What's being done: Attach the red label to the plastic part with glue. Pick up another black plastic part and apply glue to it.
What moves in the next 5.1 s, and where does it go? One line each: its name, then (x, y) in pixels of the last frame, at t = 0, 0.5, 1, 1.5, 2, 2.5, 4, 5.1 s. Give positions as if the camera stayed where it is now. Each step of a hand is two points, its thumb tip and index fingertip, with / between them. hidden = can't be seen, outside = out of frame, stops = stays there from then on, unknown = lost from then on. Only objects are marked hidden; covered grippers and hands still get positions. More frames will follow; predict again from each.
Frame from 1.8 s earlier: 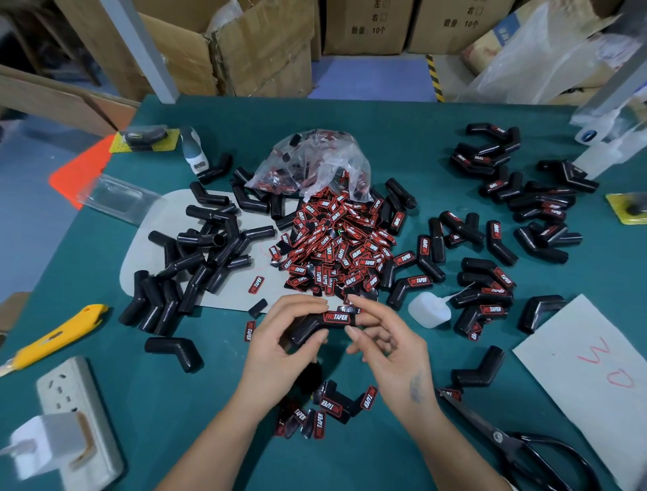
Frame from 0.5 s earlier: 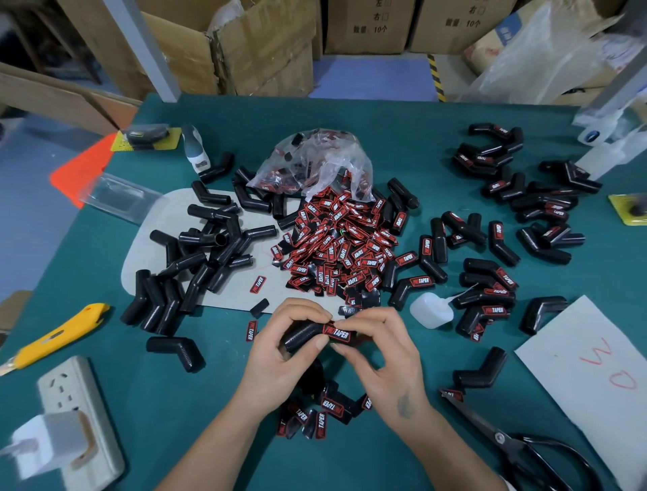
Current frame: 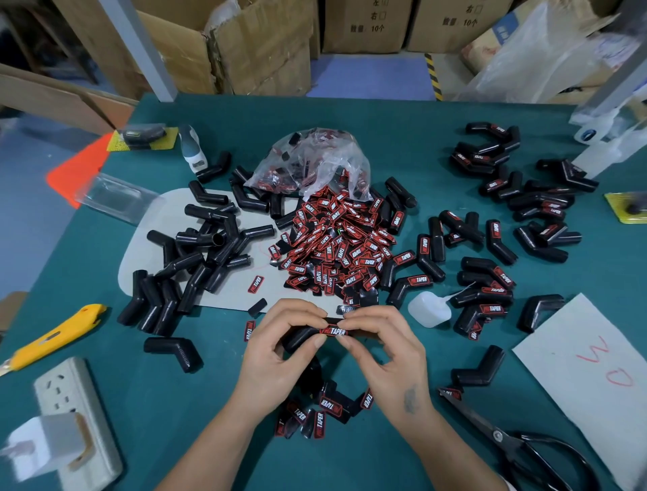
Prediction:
black angled plastic part with red label: (315, 329) (315, 331) (315, 332) (313, 336) (314, 337) (315, 332) (485, 297) (486, 294)
left hand: (321, 330)/(324, 320) (326, 331)/(328, 321) (328, 333)/(329, 324) (326, 332)/(330, 325) (327, 334)/(331, 325) (327, 328)/(334, 318) (312, 322)/(333, 313) (291, 304)/(301, 292)
right hand: (344, 334)/(342, 324) (343, 333)/(341, 323) (345, 334)/(342, 324) (344, 333)/(341, 326) (345, 332)/(342, 325) (336, 331)/(329, 320) (496, 283)/(509, 253) (419, 322)/(416, 296)

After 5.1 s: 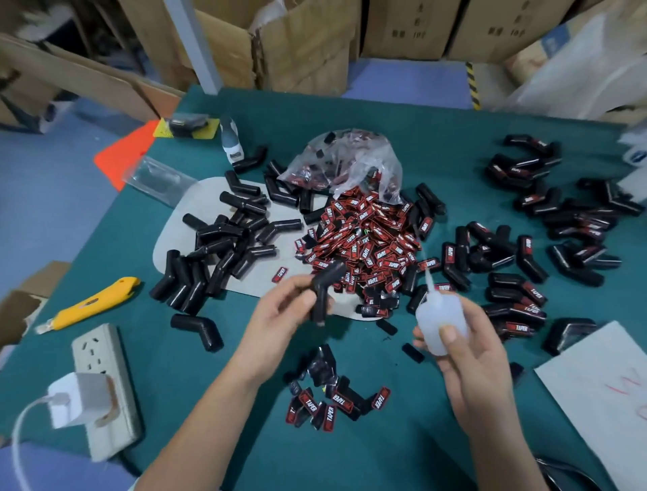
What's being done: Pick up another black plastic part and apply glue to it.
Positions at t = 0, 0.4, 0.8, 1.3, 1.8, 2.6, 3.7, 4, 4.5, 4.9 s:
white needle-tip glue bottle: (442, 321) (463, 329) (447, 332) (446, 333) (446, 332) (458, 341) (448, 357) (444, 363) (448, 365) (451, 365)
plain black angled plastic part: (322, 284) (336, 305) (347, 323) (345, 327) (331, 339) (316, 303) (320, 304) (320, 304) (320, 304) (326, 302)
left hand: (314, 296)/(325, 286) (335, 315)/(345, 308) (341, 334)/(329, 305) (334, 329)/(329, 297) (328, 311)/(336, 283) (324, 307)/(327, 289) (320, 310)/(319, 291) (319, 310)/(318, 292) (320, 311)/(320, 293) (314, 310)/(319, 296)
right hand: (441, 327)/(440, 301) (453, 340)/(458, 322) (433, 340)/(448, 321) (419, 341)/(442, 329) (435, 342)/(442, 326) (441, 355)/(451, 331) (436, 355)/(442, 334) (430, 356)/(436, 339) (434, 355)/(440, 341) (436, 360)/(446, 339)

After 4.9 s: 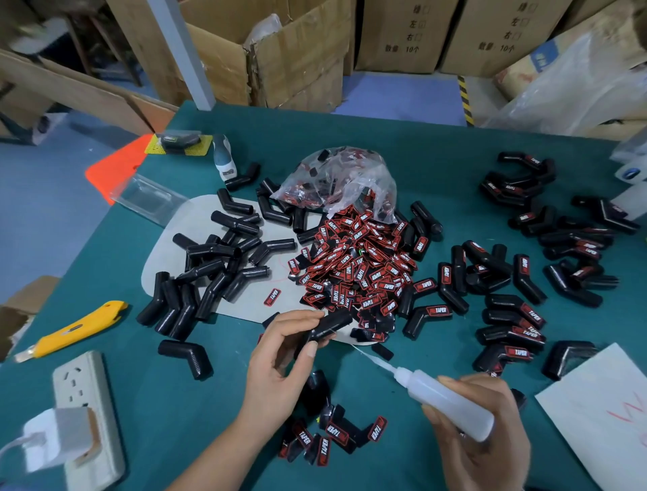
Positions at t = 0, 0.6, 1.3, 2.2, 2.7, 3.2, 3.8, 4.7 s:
white needle-tip glue bottle: (450, 404) (447, 404) (452, 363) (447, 377) (445, 380) (450, 378) (456, 377) (451, 380)
plain black angled plastic part: (319, 329) (322, 328) (324, 293) (329, 306) stops
left hand: (307, 338)/(312, 323) (312, 334)/(314, 321) (319, 305)/(322, 287) (321, 314)/(324, 299) (322, 314)/(325, 300) stops
right hand: (434, 397)/(444, 374) (432, 401)/(444, 376) (442, 356)/(450, 341) (437, 371)/(440, 358) (435, 372)/(443, 356) (441, 371)/(446, 355) (444, 369)/(446, 357) (439, 372)/(440, 360)

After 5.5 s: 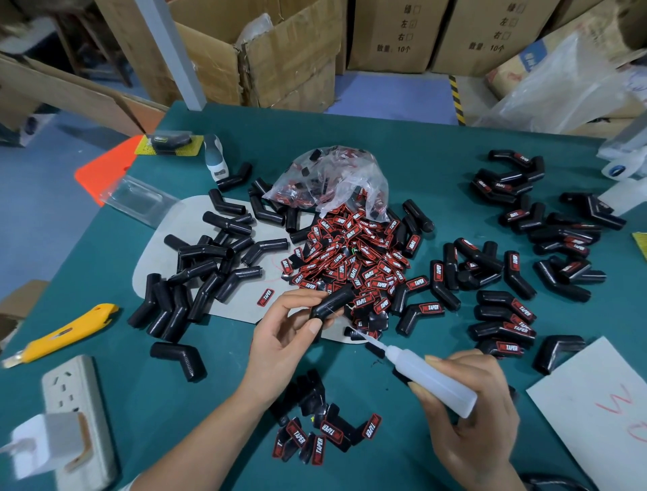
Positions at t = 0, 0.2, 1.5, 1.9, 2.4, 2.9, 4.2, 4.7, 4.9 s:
white needle-tip glue bottle: (435, 382) (434, 382) (437, 380) (439, 380) (439, 379) (445, 377) (452, 376) stops
left hand: (316, 315)/(320, 299) (316, 315)/(319, 298) (310, 306)/(313, 295) stops
right hand: (426, 373)/(434, 356) (424, 373)/(433, 356) (427, 372)/(432, 357) (427, 373)/(435, 357) (428, 373)/(433, 357) (431, 371)/(436, 357) (442, 366)/(450, 351) stops

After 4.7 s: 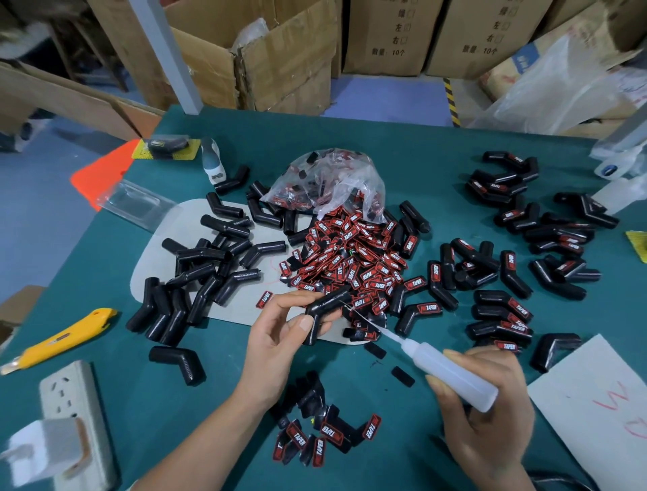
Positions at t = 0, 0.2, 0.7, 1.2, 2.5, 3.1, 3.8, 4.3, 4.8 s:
white needle-tip glue bottle: (454, 376) (454, 375) (453, 374) (452, 375) (454, 374) (454, 375) (446, 380) (450, 377) (442, 382)
right hand: (444, 365)/(451, 351) (442, 363)/(448, 349) (442, 364)/(451, 350) (442, 364)/(452, 350) (442, 365)/(453, 352) (441, 366)/(446, 352) (436, 372)/(444, 355) (439, 370)/(445, 355) (429, 374)/(434, 360)

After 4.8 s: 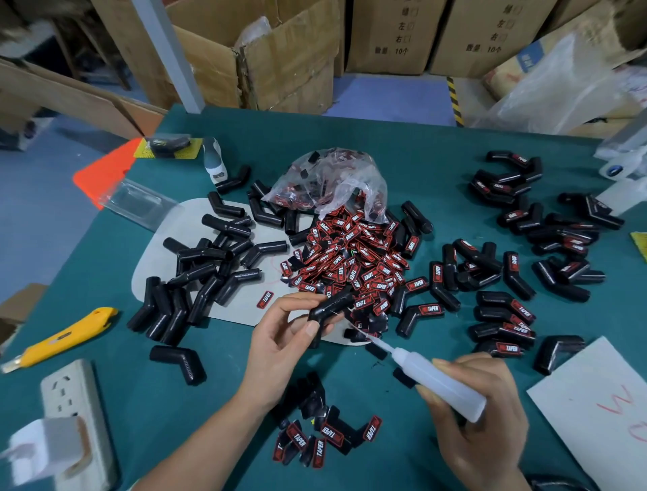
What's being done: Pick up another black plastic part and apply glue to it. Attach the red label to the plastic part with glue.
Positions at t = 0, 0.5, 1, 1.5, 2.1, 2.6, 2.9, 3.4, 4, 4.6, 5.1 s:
white needle-tip glue bottle: (443, 386) (441, 387) (449, 382) (438, 387) (439, 387) (456, 380) (452, 381) (456, 381) (455, 336) (442, 330) (442, 331)
plain black angled plastic part: (321, 310) (321, 309) (320, 310) (322, 310) (322, 309) (320, 309) (320, 309) (321, 310) (311, 301) (308, 305) (306, 306)
right hand: (431, 377)/(435, 363) (431, 378)/(438, 362) (435, 373)/(442, 360) (427, 380)/(434, 360) (426, 380)/(435, 359) (443, 372)/(453, 356) (441, 373)/(449, 358) (445, 373)/(455, 355) (439, 334)/(469, 321) (429, 330)/(456, 310) (378, 369)/(360, 335)

